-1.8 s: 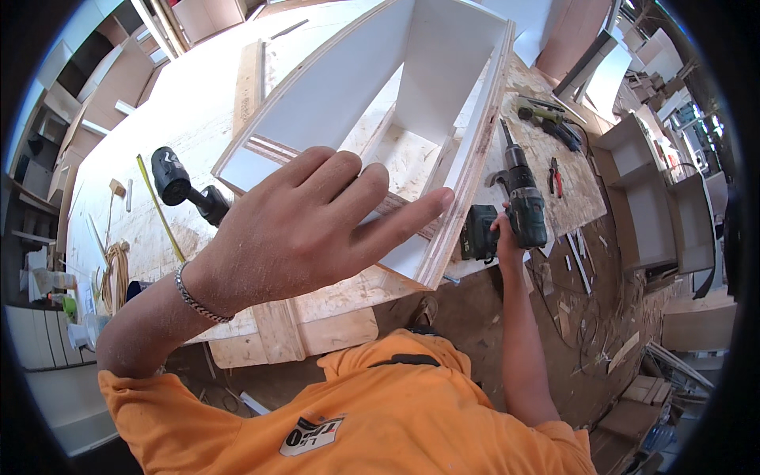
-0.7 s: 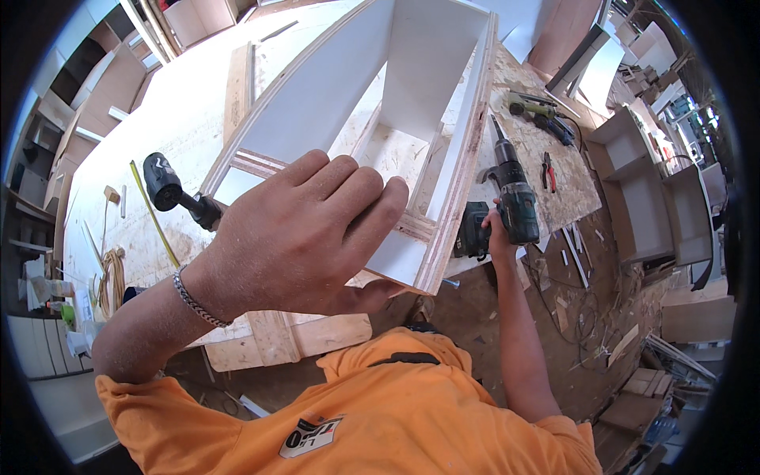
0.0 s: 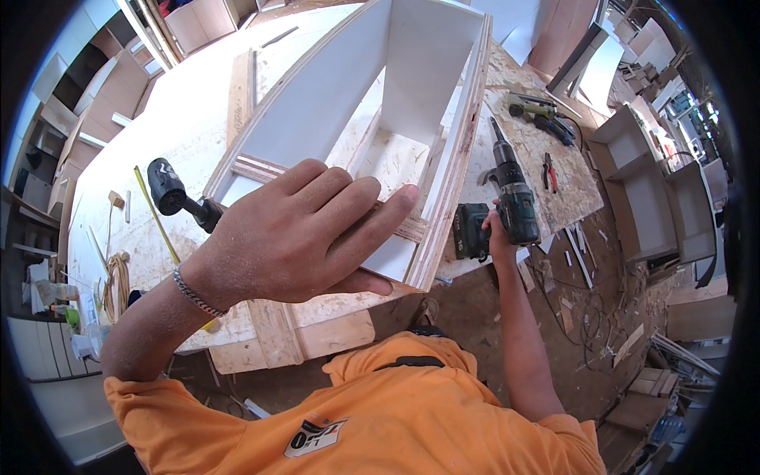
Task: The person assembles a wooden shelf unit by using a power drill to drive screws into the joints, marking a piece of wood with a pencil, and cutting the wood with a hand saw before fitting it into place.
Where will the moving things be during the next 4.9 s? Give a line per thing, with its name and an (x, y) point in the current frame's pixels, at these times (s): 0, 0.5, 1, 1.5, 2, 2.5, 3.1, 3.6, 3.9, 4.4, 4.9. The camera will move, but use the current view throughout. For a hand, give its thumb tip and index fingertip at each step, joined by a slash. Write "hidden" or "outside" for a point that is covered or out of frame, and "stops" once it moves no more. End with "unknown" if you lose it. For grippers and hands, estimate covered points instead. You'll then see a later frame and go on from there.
teal and black cordless drill: (514, 199) (515, 199) (514, 200) (514, 200) (514, 199) (514, 201) (535, 233) (554, 367) (558, 357) (563, 347) (569, 346)
short white-faced plywood strip: (385, 258) (388, 259) (388, 262) (392, 267) (393, 264) (388, 258) (371, 259) (352, 250) (354, 249) (353, 256) (356, 260)
left hand: (383, 291)/(406, 190) (382, 292)/(407, 191) (383, 293)/(412, 200) (398, 292)/(438, 214) (394, 293)/(426, 201) (392, 292)/(412, 192) (386, 295)/(372, 213) (372, 286)/(372, 206) (379, 295)/(365, 204) (370, 298)/(366, 206) (365, 301)/(371, 208)
right hand: (493, 213)/(494, 205) (494, 212)/(495, 203) (493, 212)/(494, 203) (494, 212)/(495, 204) (493, 212)/(495, 204) (493, 213)/(494, 204) (513, 257)/(512, 245) (538, 355)/(543, 351) (541, 349)/(546, 345) (545, 336)/(550, 333) (547, 332)/(552, 331)

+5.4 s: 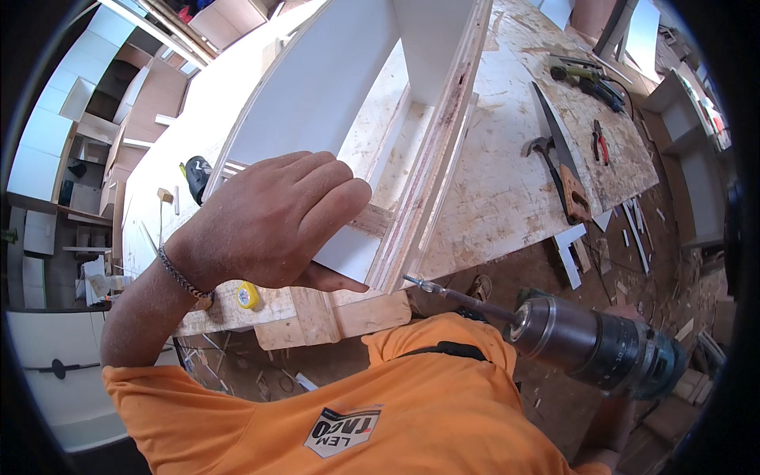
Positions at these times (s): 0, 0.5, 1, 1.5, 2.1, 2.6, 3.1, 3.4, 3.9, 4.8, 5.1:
teal and black cordless drill: (609, 350) (606, 350) (600, 355) (598, 364) (597, 361) (597, 344) (625, 303) (616, 268) (551, 166) (550, 148) (555, 157)
short white-faced plywood strip: (344, 252) (348, 252) (347, 255) (348, 258) (352, 254) (352, 244) (405, 211) (269, 245) (302, 185) (303, 184) (297, 193)
left hand: (357, 296)/(357, 198) (354, 295)/(359, 199) (353, 293)/(359, 198) (349, 293)/(360, 203) (352, 298)/(358, 201) (355, 282)/(358, 197) (372, 212)/(370, 175) (320, 290)/(259, 256) (394, 217)/(352, 194) (325, 199)/(350, 202) (313, 205)/(360, 209)
right hand: (586, 323)/(592, 324) (584, 325)/(590, 327) (580, 328)/(585, 332) (577, 335)/(583, 340) (558, 334)/(570, 337) (563, 336)/(576, 322) (581, 329)/(585, 290) (582, 284)/(586, 253) (528, 184)/(531, 166) (526, 163)/(525, 152) (528, 164)/(526, 154)

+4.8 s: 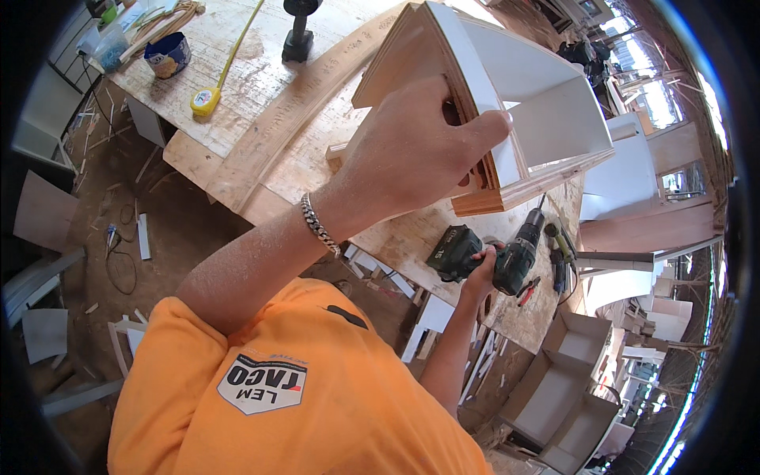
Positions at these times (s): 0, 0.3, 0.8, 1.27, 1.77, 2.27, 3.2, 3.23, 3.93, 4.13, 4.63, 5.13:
teal and black cordless drill: (514, 258) (511, 265) (512, 275) (511, 265) (509, 263) (497, 283) (439, 344) (440, 345) (428, 353) (421, 354) (445, 356) (477, 356)
short white-faced plywood strip: (484, 95) (470, 92) (472, 82) (438, 93) (432, 102) (436, 100) (411, 82) (415, 83) (415, 76) (412, 73) (421, 77) (344, 120)
small silver screw: hidden hidden hidden hidden hidden hidden (372, 161) (375, 162) (367, 152) (365, 150) (393, 162) (453, 189)
left hand: (510, 122)/(476, 136) (498, 113)/(477, 146) (484, 100)/(471, 125) (444, 86)/(462, 91) (412, 100)/(457, 108) (457, 111)/(455, 120) (407, 94)/(429, 95) (409, 95)/(430, 96) (419, 99)/(426, 95) (425, 104)/(426, 99) (435, 114)/(430, 101) (365, 145)/(362, 138)
right hand: (491, 248)/(496, 242) (491, 250)/(495, 244) (493, 253)/(486, 256) (489, 251)/(493, 247) (487, 251)/(494, 247) (472, 277)/(476, 268) (426, 336)/(434, 328) (427, 337)/(435, 329) (425, 345)/(441, 332) (422, 347)/(440, 333) (423, 352)/(446, 339) (446, 369)/(450, 341)

